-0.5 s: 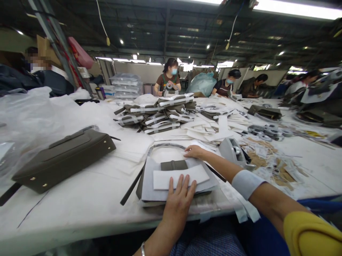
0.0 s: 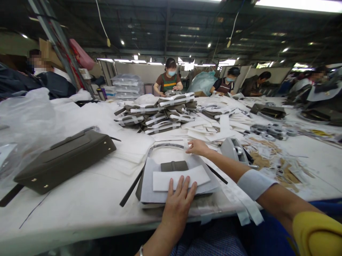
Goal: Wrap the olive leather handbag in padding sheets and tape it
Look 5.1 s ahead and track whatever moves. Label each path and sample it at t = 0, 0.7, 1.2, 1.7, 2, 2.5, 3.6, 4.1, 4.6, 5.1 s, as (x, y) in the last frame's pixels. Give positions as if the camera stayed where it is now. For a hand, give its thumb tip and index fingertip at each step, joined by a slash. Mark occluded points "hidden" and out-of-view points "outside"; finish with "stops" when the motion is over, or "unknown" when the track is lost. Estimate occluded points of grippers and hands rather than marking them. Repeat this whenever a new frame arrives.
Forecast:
thin white wrapping strip: (186, 146) (187, 147) (198, 170) (198, 160) (188, 146) (185, 145) (198, 177) stops
left hand: (192, 197)/(197, 184) (191, 197)/(196, 183) (184, 197)/(196, 183) (181, 198)/(197, 181) (184, 196)/(197, 182) (190, 195)/(197, 182) (184, 195)/(198, 181) (185, 197)/(198, 182) (200, 199)/(201, 183) (202, 195)/(200, 183)
right hand: (187, 153)/(187, 146) (184, 139)/(186, 137) (208, 184)/(197, 182) (204, 162)/(198, 163) (188, 132)/(187, 137) (181, 131)/(183, 135) (211, 197)/(201, 190) (206, 188)/(197, 178) (209, 197)/(200, 180) (205, 193)/(199, 182)

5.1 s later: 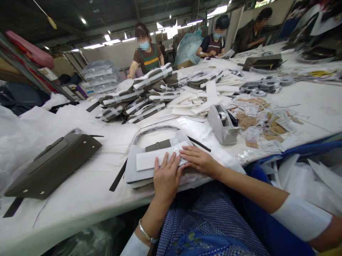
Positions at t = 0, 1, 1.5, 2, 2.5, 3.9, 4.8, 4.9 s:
thin white wrapping strip: (180, 151) (185, 178) (192, 184) (183, 161) (181, 155) stops
piece of clear tape: hidden hidden hidden hidden hidden (224, 121) (237, 141) (237, 143)
right hand: (186, 165)/(179, 157) (198, 181)/(189, 178) (203, 191)/(195, 193) (188, 162)/(185, 164) (179, 151)/(179, 153) (224, 116)/(226, 120) (235, 141)/(237, 143) (235, 143)/(238, 144)

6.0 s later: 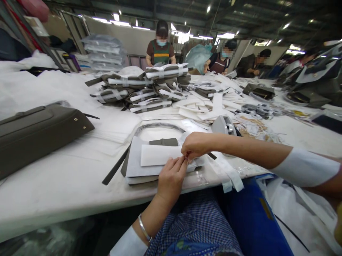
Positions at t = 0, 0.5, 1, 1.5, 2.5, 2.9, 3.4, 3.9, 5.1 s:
olive handbag with white padding: (162, 156) (162, 156) (162, 156) (162, 156) (162, 156) (165, 154) (163, 154) (155, 140) (171, 124)
thin white wrapping strip: (189, 162) (190, 162) (190, 162) (189, 158) (190, 159) (190, 155) (190, 151) (176, 127) (195, 112)
thin white wrapping strip: hidden hidden hidden hidden hidden hidden hidden (217, 151) (189, 149)
piece of clear tape: (185, 158) (185, 156) (185, 154) (185, 150) (187, 152) hidden hidden hidden hidden
left hand: (185, 168)/(189, 160) (184, 169)/(188, 163) (183, 169)/(190, 160) (184, 169)/(188, 162) (185, 169)/(190, 162) (163, 175)/(170, 159) (149, 177)/(158, 164) (147, 171)/(142, 156) (153, 156)/(153, 140)
right hand: (191, 160)/(189, 159) (189, 161)/(186, 156) (187, 158)/(185, 153) (182, 150)/(181, 142) (180, 142)/(175, 138) (190, 174)/(182, 158) (180, 184)/(179, 173) (193, 164)/(188, 156) (160, 146)/(156, 142)

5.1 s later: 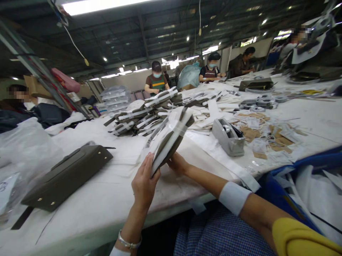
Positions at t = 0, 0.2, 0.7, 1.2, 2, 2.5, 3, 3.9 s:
olive handbag with white padding: (168, 139) (177, 149) (185, 162) (185, 163) (190, 161) stops
thin white wrapping strip: (178, 125) (194, 137) (198, 145) (202, 148) (209, 154) stops
thin white wrapping strip: (187, 156) (179, 177) (161, 152) (158, 154) (170, 175) (176, 185) (178, 182) (174, 174)
left hand: (156, 168)/(151, 155) (167, 174)/(170, 162) (182, 185)/(187, 174) (183, 185)/(188, 175) (181, 187)/(179, 179) (180, 187)/(180, 175) (178, 187)/(181, 176) (168, 185)/(177, 173)
right hand: (164, 160)/(160, 157) (184, 182)/(177, 182) (163, 151)/(167, 149) (156, 148)/(161, 148) (182, 174)/(174, 176) (187, 179)/(182, 179) (164, 162)/(167, 165) (183, 184)/(179, 185)

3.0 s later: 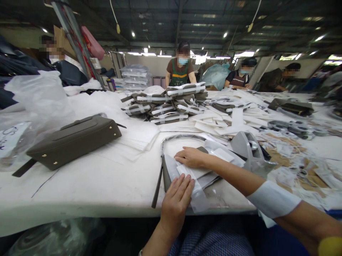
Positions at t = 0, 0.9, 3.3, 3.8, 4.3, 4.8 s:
thin white wrapping strip: (193, 189) (190, 180) (189, 178) (189, 178) (188, 176) (189, 173)
left hand: (188, 192)/(195, 181) (177, 186)/(190, 176) (188, 190)/(193, 178) (186, 188)/(193, 177) (190, 188)/(191, 177) (186, 185)/(192, 177)
right hand: (177, 159)/(177, 163) (197, 192)/(193, 192) (197, 195)/(191, 197) (200, 217)/(194, 214) (196, 208)/(186, 207) unknown

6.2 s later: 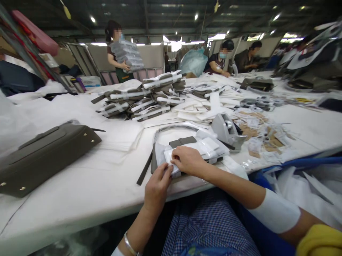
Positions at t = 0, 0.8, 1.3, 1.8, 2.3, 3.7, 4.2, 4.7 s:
piece of clear tape: hidden (231, 130) (243, 143) (251, 157) (180, 168) (167, 163) (169, 154) (169, 152)
right hand: (172, 161)/(174, 161) (230, 122)/(233, 129) (252, 139)/(248, 143) (250, 153)/(249, 152) (186, 177)/(189, 173) (173, 166)/(171, 164) (166, 152)/(166, 145) (166, 156)/(162, 147)

